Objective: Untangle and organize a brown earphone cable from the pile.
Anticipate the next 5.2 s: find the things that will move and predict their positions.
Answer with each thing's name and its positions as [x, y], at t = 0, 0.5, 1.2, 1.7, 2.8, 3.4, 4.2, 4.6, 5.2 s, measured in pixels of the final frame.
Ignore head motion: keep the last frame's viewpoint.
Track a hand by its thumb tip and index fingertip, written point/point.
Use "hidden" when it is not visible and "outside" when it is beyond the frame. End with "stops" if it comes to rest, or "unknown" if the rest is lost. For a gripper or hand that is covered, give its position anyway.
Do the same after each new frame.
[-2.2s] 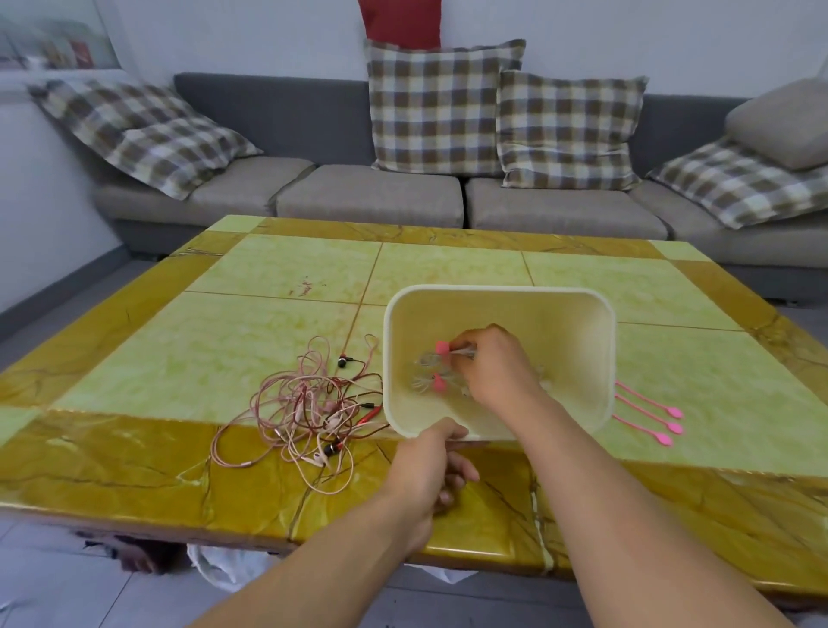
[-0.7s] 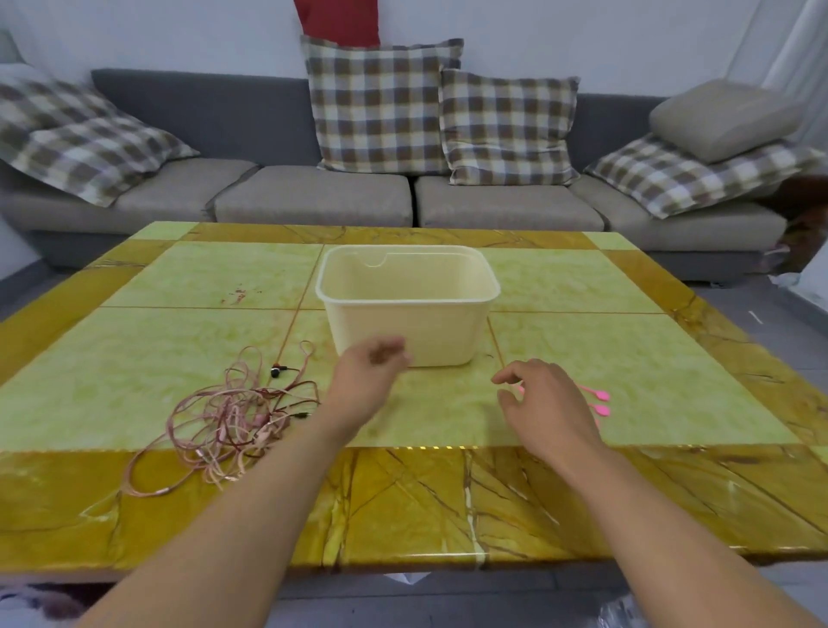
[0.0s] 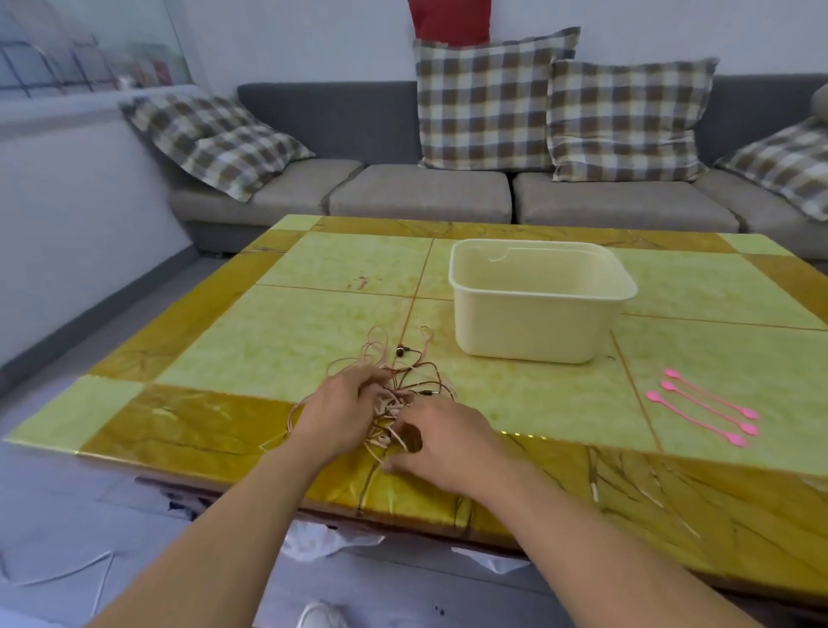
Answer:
brown earphone cable: [414, 381] [414, 381] [412, 392] [426, 398] [457, 402] [536, 427] [477, 421] [501, 375] [491, 423]
tangled pink earphone cables: [369, 395] [373, 395] [375, 416] [344, 396] [315, 389] [314, 387] [322, 387] [317, 385] [315, 391]
left hand: [370, 382]/[388, 374] [373, 377]/[361, 353] [411, 362]/[407, 367] [410, 380]/[440, 370] [390, 398]/[373, 361] [364, 359]/[373, 364] [422, 389]/[429, 384] [402, 382]/[391, 369] [397, 354]/[392, 369]
right hand: [378, 460]/[394, 435] [481, 361]/[480, 382] [417, 393]/[418, 351] [436, 383]/[440, 391] [519, 438]/[533, 441] [640, 314]/[646, 335] [485, 432]/[491, 422] [528, 331]/[524, 336] [480, 407]/[497, 407]

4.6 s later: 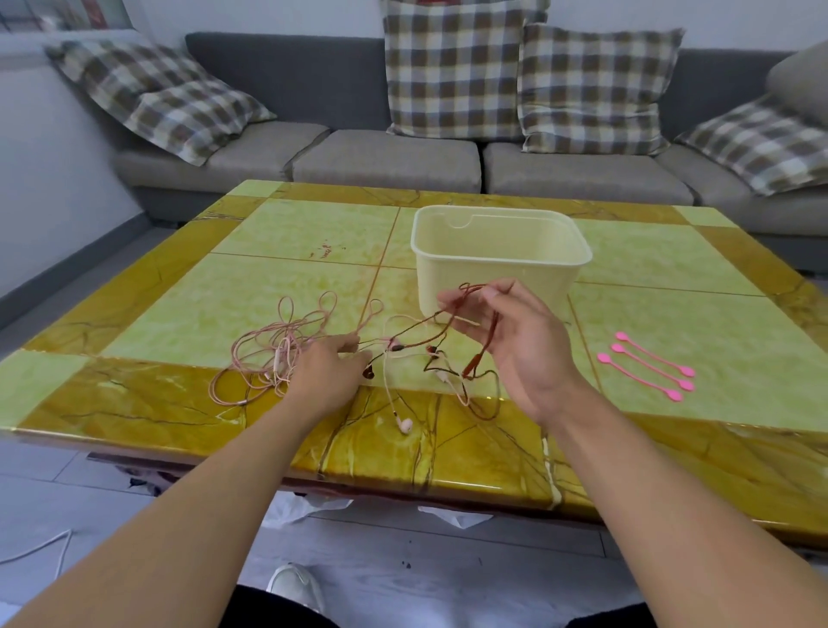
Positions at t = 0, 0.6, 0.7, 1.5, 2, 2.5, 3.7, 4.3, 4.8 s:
brown earphone cable: [459, 337] [451, 384] [451, 385] [465, 368] [461, 398] [500, 395] [520, 376] [527, 383] [517, 358]
tangled pink earphone cables: [278, 352] [274, 358] [276, 358] [296, 355] [295, 360] [298, 360] [330, 362] [323, 358] [323, 358]
left hand: [366, 348]/[355, 336] [359, 319]/[354, 335] [364, 324]/[360, 340] [401, 355]/[406, 371] [359, 323]/[383, 357] [408, 365]/[418, 339] [341, 307]/[291, 301] [458, 322]/[475, 344] [350, 302]/[359, 326]
right hand: [487, 293]/[483, 297] [440, 369]/[457, 369] [443, 368]/[456, 378] [462, 307]/[459, 318] [419, 375]/[436, 382] [477, 363]/[494, 370] [516, 336]/[517, 348] [508, 340]/[514, 361] [643, 287]/[632, 309]

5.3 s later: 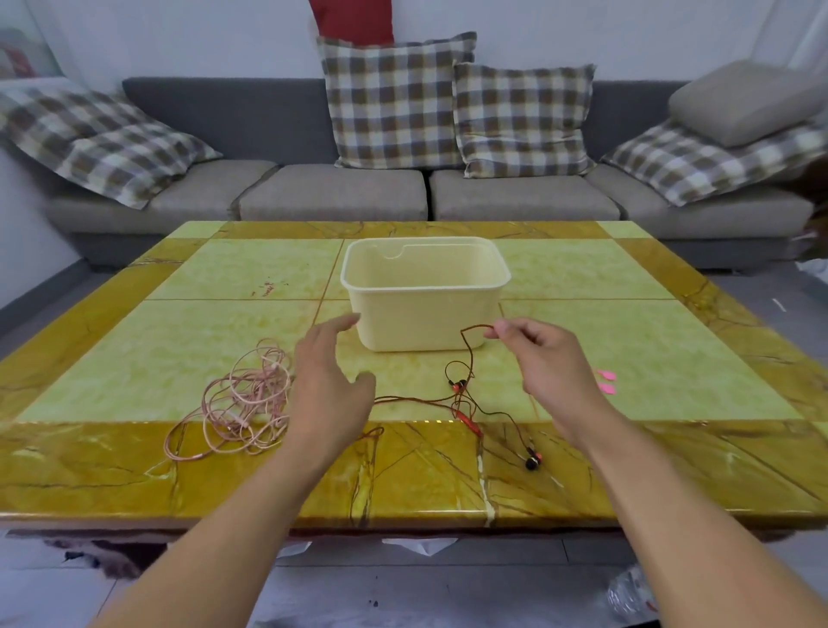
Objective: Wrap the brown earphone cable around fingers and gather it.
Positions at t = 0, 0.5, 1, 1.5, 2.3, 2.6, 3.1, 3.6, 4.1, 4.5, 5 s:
brown earphone cable: [459, 395] [440, 401] [463, 391] [442, 398] [418, 425] [416, 417] [460, 439] [463, 429] [468, 430] [469, 417] [431, 407]
left hand: [366, 374]/[361, 315] [387, 356]/[422, 372] [432, 374]/[417, 403] [412, 363]/[437, 345] [384, 367]/[399, 342] [390, 410]/[412, 354] [407, 426]/[450, 427] [433, 396]/[462, 420] [439, 385]/[478, 423] [446, 382]/[481, 408] [415, 380]/[422, 349]
right hand: [501, 319]/[484, 329] [456, 379]/[460, 418] [485, 333]/[477, 359] [442, 403]/[443, 419] [427, 460]/[435, 465] [430, 417]/[435, 432] [435, 399]/[448, 396] [447, 383]/[451, 384] [448, 381]/[450, 385] [461, 361]/[461, 369] [424, 419]/[420, 428]

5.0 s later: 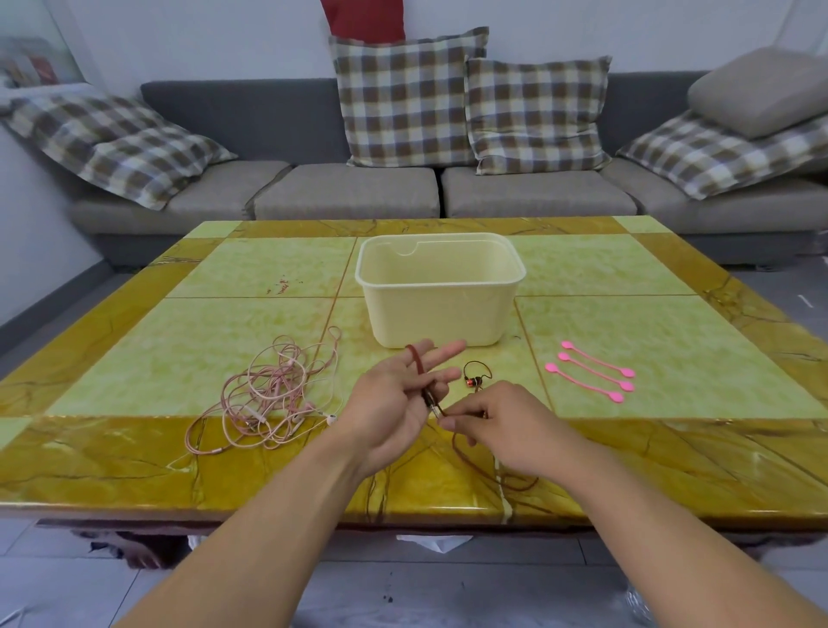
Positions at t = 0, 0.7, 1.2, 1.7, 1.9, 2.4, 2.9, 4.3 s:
brown earphone cable: [446, 404] [467, 413] [463, 411] [401, 392] [403, 380] [459, 405] [405, 394] [427, 398]
left hand: [430, 376]/[437, 346] [421, 378]/[464, 419] [422, 352]/[458, 347] [399, 376]/[393, 336] [389, 388]/[409, 346] [427, 369]/[444, 408] [386, 337]/[414, 333] [405, 335]/[441, 327]
right hand: [440, 416]/[435, 425] [450, 379]/[455, 387] [437, 380]/[424, 388] [409, 414]/[406, 417] [420, 403]/[417, 413] [477, 340]/[464, 348] [414, 406]/[409, 413] [429, 391]/[422, 417]

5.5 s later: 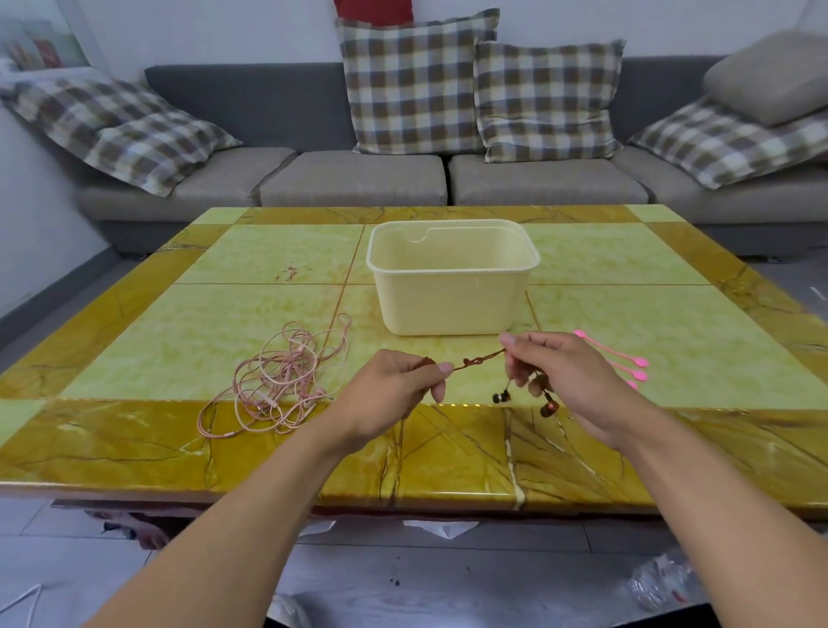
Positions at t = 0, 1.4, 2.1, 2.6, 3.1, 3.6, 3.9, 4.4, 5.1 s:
brown earphone cable: [476, 365] [440, 360] [445, 350] [454, 344] [449, 343] [442, 347] [456, 336] [497, 353] [412, 368]
left hand: [455, 359]/[446, 399] [442, 345]/[446, 349] [432, 347]/[433, 349] [424, 346]/[427, 351] [410, 328]/[416, 334] [426, 341]/[429, 347] [419, 334]/[422, 340] [483, 381]/[467, 422] [415, 363]/[413, 319]
right hand: [501, 337]/[506, 372] [471, 349]/[459, 359] [464, 339]/[457, 351] [498, 334]/[497, 366] [512, 368]/[519, 419] [462, 346]/[457, 361] [493, 327]/[509, 370] [542, 296]/[526, 323] [431, 415]/[450, 441]

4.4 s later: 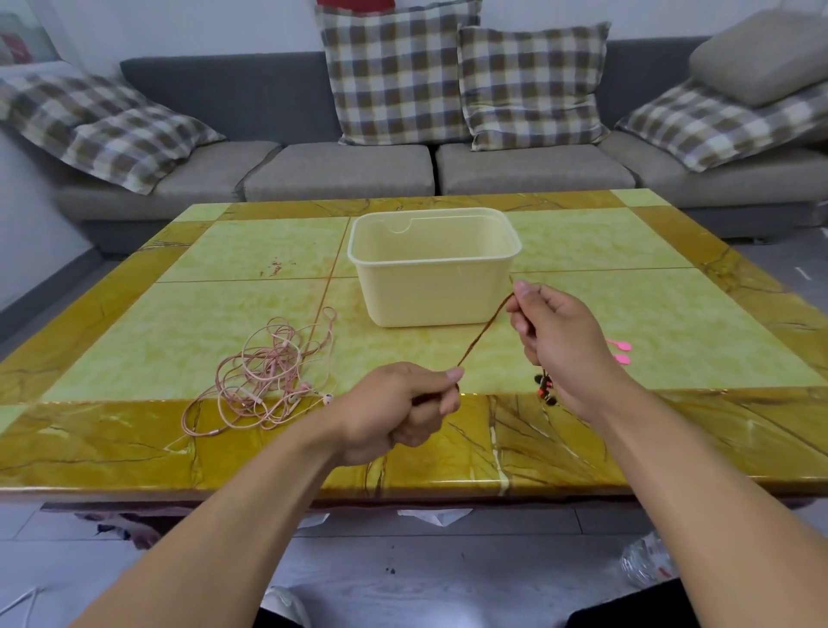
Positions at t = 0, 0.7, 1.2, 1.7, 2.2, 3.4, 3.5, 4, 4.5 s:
brown earphone cable: [476, 342] [393, 360] [437, 370] [426, 370] [439, 376] [441, 401] [437, 395] stops
left hand: [461, 370]/[446, 411] [397, 354]/[395, 311] [428, 354]/[440, 416] [420, 337]/[400, 374] [433, 343]/[413, 384] [440, 345]/[418, 401] [439, 342]/[415, 401] [448, 337]/[427, 389] [429, 324]/[472, 382]
right hand: [520, 283]/[506, 311] [412, 406]/[432, 431] [441, 361]/[451, 378] [438, 369]/[432, 373] [445, 357]/[422, 367] [439, 381]/[431, 367] [438, 380]/[432, 364] [445, 393]/[445, 387] [447, 382]/[450, 374]

